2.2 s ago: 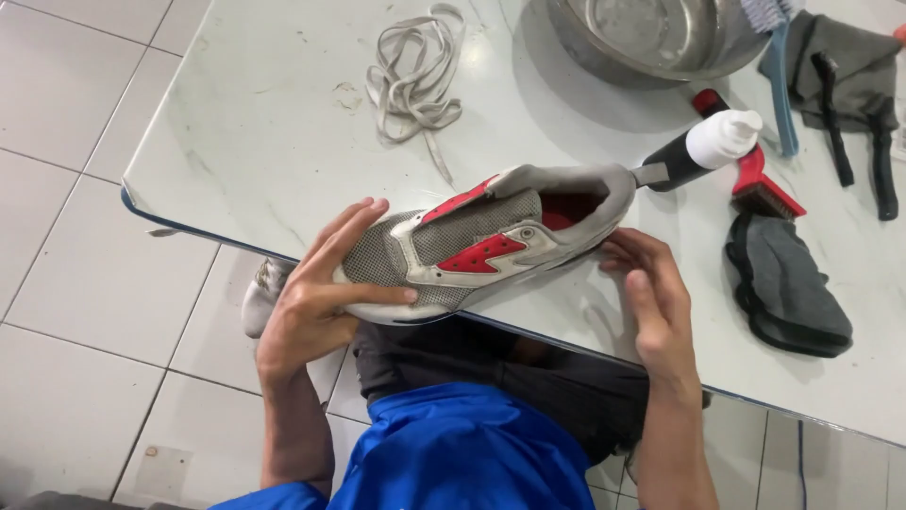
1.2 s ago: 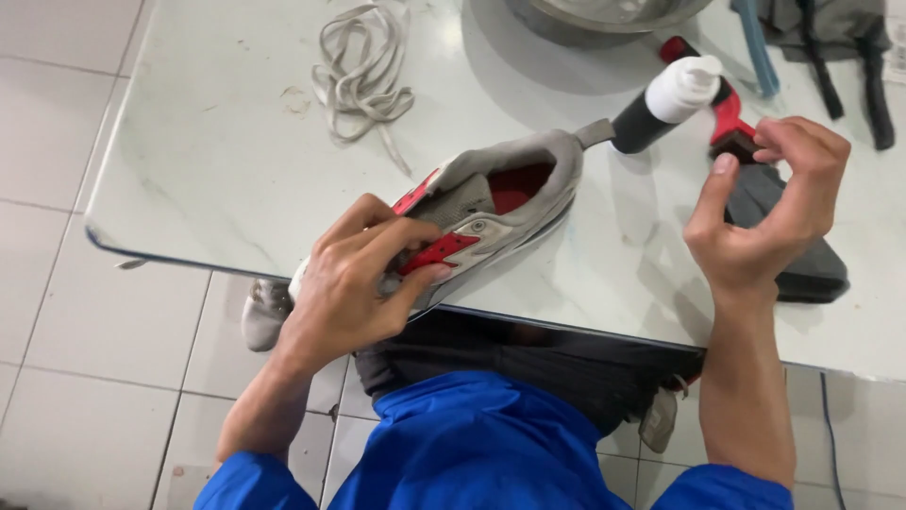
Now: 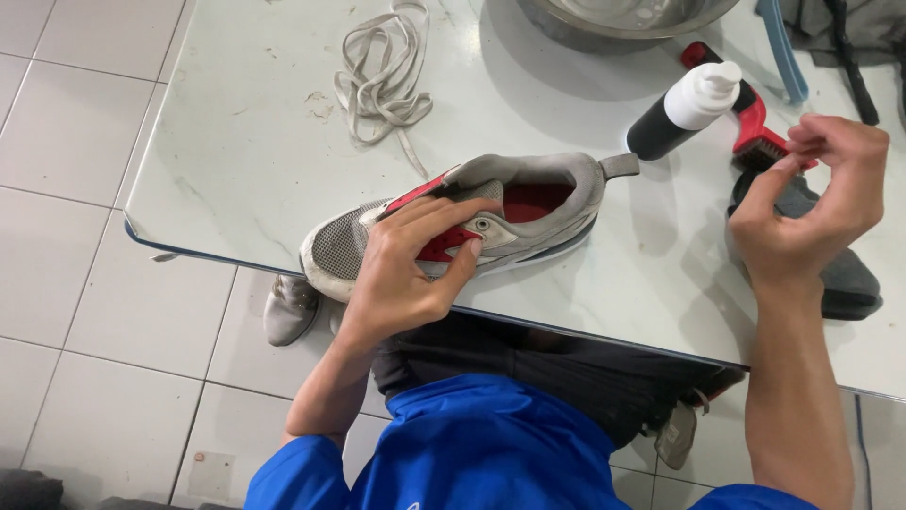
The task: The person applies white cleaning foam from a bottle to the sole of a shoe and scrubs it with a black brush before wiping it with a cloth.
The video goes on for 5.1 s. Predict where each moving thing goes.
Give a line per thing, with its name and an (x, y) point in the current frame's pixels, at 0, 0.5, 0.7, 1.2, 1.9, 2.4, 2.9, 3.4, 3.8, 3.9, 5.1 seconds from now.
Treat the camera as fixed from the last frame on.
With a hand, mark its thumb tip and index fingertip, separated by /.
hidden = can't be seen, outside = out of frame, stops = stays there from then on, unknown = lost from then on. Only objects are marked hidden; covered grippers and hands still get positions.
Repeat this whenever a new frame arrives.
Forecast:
black and white foam pump bottle: (679, 113) (679, 113) (679, 113) (648, 192) (673, 124) (673, 124) (673, 124) (673, 124) (673, 124) (673, 124) (756, 94)
left hand: (477, 240)/(499, 204) (457, 242)/(458, 221) (451, 237)/(458, 206) (441, 232)/(451, 203) (455, 234)/(460, 205) (455, 236)/(458, 207) (453, 237)/(458, 207) (451, 234)/(455, 209) (452, 236)/(456, 211) (451, 236)/(456, 210) (394, 242)/(428, 206)
right hand: (793, 163)/(804, 129) (700, 146)/(829, 76) (636, 123)/(731, 46) (596, 187)/(640, 175) outside (903, 103)/outside outside (802, 76)/(812, 63) (851, 68)/(824, 61) (863, 63)/(822, 58) (705, 91)/(731, 88)

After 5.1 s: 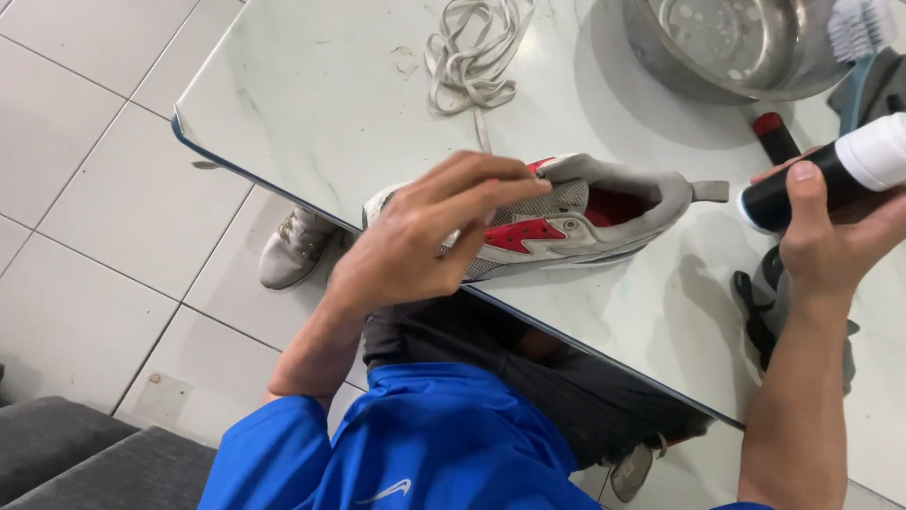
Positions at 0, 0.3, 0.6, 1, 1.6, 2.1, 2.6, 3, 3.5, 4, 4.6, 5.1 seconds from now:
grey, white and red sneaker: (545, 220) (545, 220) (535, 224) (534, 222) (553, 185) (561, 190) (562, 185) (573, 187) (573, 187) (584, 185) (611, 145) (662, 100)
black and white foam pump bottle: (832, 173) (842, 175) (837, 172) (828, 180) (826, 179) (827, 181) (822, 181) (827, 180) (826, 181) (837, 176) (873, 179) (821, 183)
left hand: (482, 212)/(541, 185) (467, 326)/(512, 190) (431, 267)/(418, 189) (443, 310)/(416, 199) (524, 347)/(510, 289) (521, 326)/(525, 288) (560, 318)/(581, 296) (480, 227)/(507, 229) (530, 174)/(522, 147) (549, 171)/(533, 153) (549, 98)/(490, 114) (594, 88)/(541, 116)
right hand: (797, 156)/(819, 160) (810, 155)/(876, 145) (812, 163)/outside (801, 161)/(781, 184) (793, 163)/(774, 182) (800, 157)/(798, 177) (801, 161)/(854, 150) (806, 162)/(862, 149) (803, 164)/(872, 160) (806, 163)/outside (845, 164)/outside (770, 182)/(895, 140)

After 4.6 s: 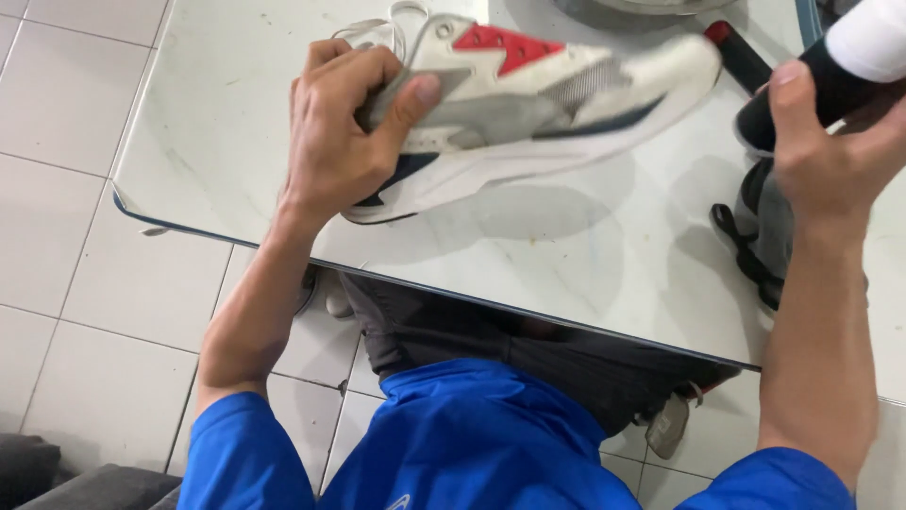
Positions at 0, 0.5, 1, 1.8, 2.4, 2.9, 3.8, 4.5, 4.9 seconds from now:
grey, white and red sneaker: (517, 113) (551, 53) (577, 98) (578, 128) (571, 123) (568, 122) (480, 61) (471, 143) (469, 180)
black and white foam pump bottle: (835, 71) (758, 95) (786, 87) (792, 80) (802, 74) (768, 91) (705, 83) (684, 100) (684, 100)
thin black brush: hidden (872, 3) (872, 3) (872, 3) (872, 3) (872, 3) (872, 3) (872, 3) (876, 36)
left hand: (432, 83)/(382, 114) (469, 61)/(436, 102) (475, 56)/(495, 119) (494, 70)/(504, 126) (483, 68)/(472, 101) (482, 68)/(495, 127) (419, 51)/(431, 77) (417, 114)/(427, 74) (462, 93)/(417, 120)
right hand: (792, 64)/(859, 34) (696, 110)/(799, 34) (742, 71)/(826, 21) (778, 81)/(779, 39) (767, 66)/(803, 30) (752, 82)/(742, 52) (659, 111)/(750, 40) outside (873, 76)/(874, 62)

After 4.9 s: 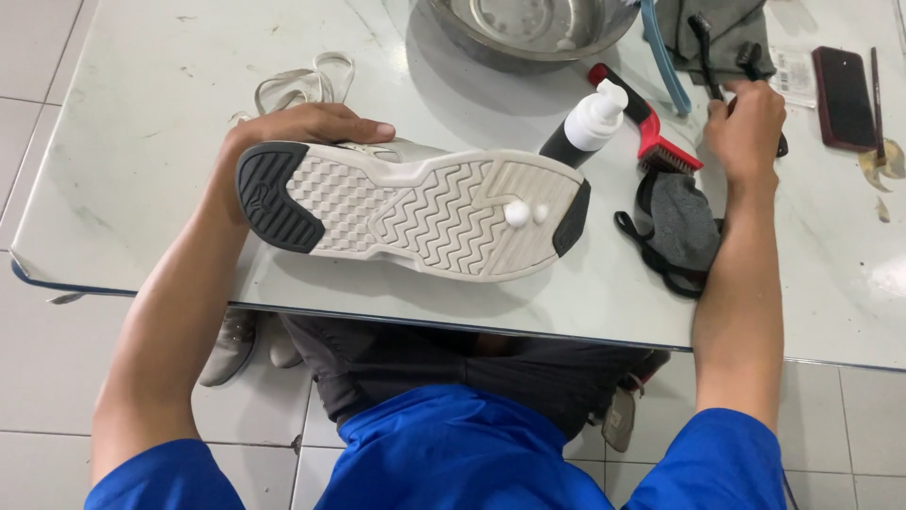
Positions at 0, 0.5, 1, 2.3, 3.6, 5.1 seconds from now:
thin black brush: (709, 74) (764, 21) (617, 172) (454, 236) (468, 207) (535, 256)
left hand: (394, 135)/(354, 161) (417, 160)/(349, 156) stops
right hand: (720, 99)/(720, 89) (801, 55)/(785, 74) (734, 163)/(716, 154) (582, 221)/(568, 222) (598, 186)/(582, 191) (596, 252)/(590, 259)

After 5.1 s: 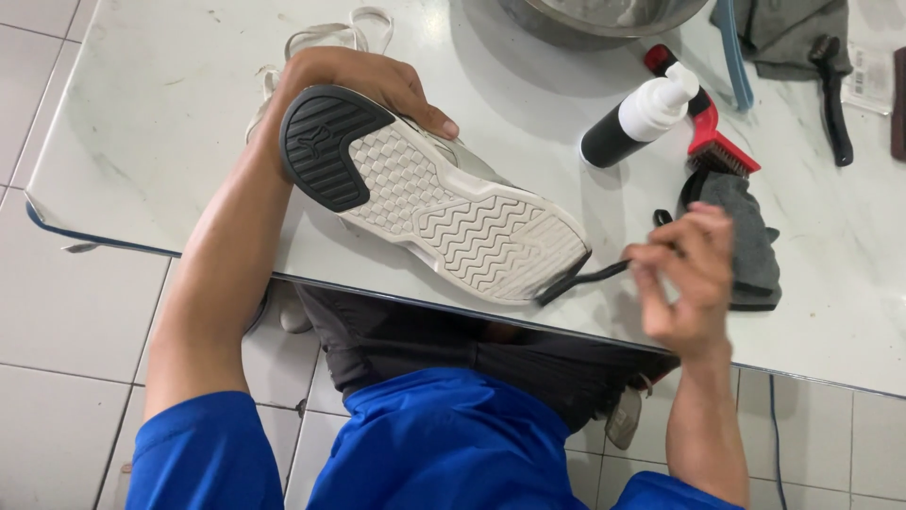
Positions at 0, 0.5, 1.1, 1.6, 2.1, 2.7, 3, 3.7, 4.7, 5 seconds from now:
thin black brush: (612, 271) (652, 237) (619, 244) (563, 266) (600, 213) (542, 270) (563, 241) (553, 250) (590, 213) (605, 200)
left hand: (458, 137)/(389, 130) (458, 136)/(391, 127) (459, 135)/(396, 142) (454, 135)/(393, 141) (456, 138)/(391, 129) (457, 137)/(398, 145) (456, 135)/(393, 141) (458, 136)/(401, 151) (457, 135)/(396, 144) (456, 137)/(392, 135)
right hand: (639, 256)/(631, 262) (693, 219)/(675, 231) (650, 229)/(645, 237) (596, 245)/(590, 254) (643, 182)/(641, 200) (547, 250)/(570, 249) (573, 225)/(594, 220) (579, 216)/(596, 222) (618, 182)/(652, 187) (653, 158)/(676, 167)

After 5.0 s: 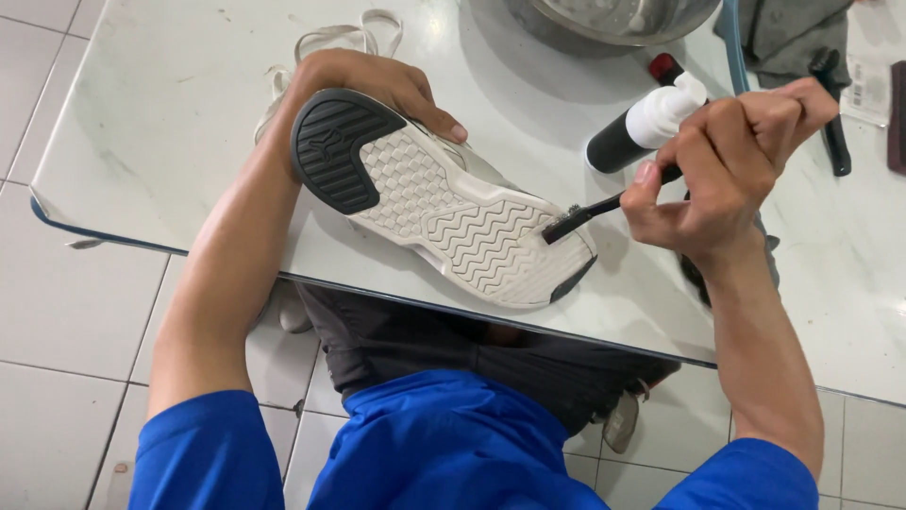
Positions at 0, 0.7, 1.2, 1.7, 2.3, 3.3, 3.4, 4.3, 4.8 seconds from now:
grey, white and red sneaker: (442, 203) (441, 202) (445, 199) (442, 202) (445, 191) (459, 206) (462, 208) (452, 204) (460, 199)
thin black brush: (612, 204) (609, 202) (584, 236) (556, 276) (609, 218) (581, 250) (612, 205) (566, 260) (599, 199)
left hand: (463, 139)/(400, 136) (463, 136)/(405, 141) (469, 135)/(411, 148) (464, 133)/(418, 152) (464, 122)/(393, 91) (442, 233)/(464, 146) (447, 237)/(468, 148) (468, 247)/(464, 145) (473, 238)/(465, 134)
right hand: (660, 162)/(683, 172) (653, 166)/(686, 167) (620, 207)/(651, 209) (576, 249)/(609, 248) (644, 184)/(668, 200) (586, 207)/(628, 217) (631, 162)/(653, 168) (590, 210)/(611, 234) (647, 160)/(653, 186)

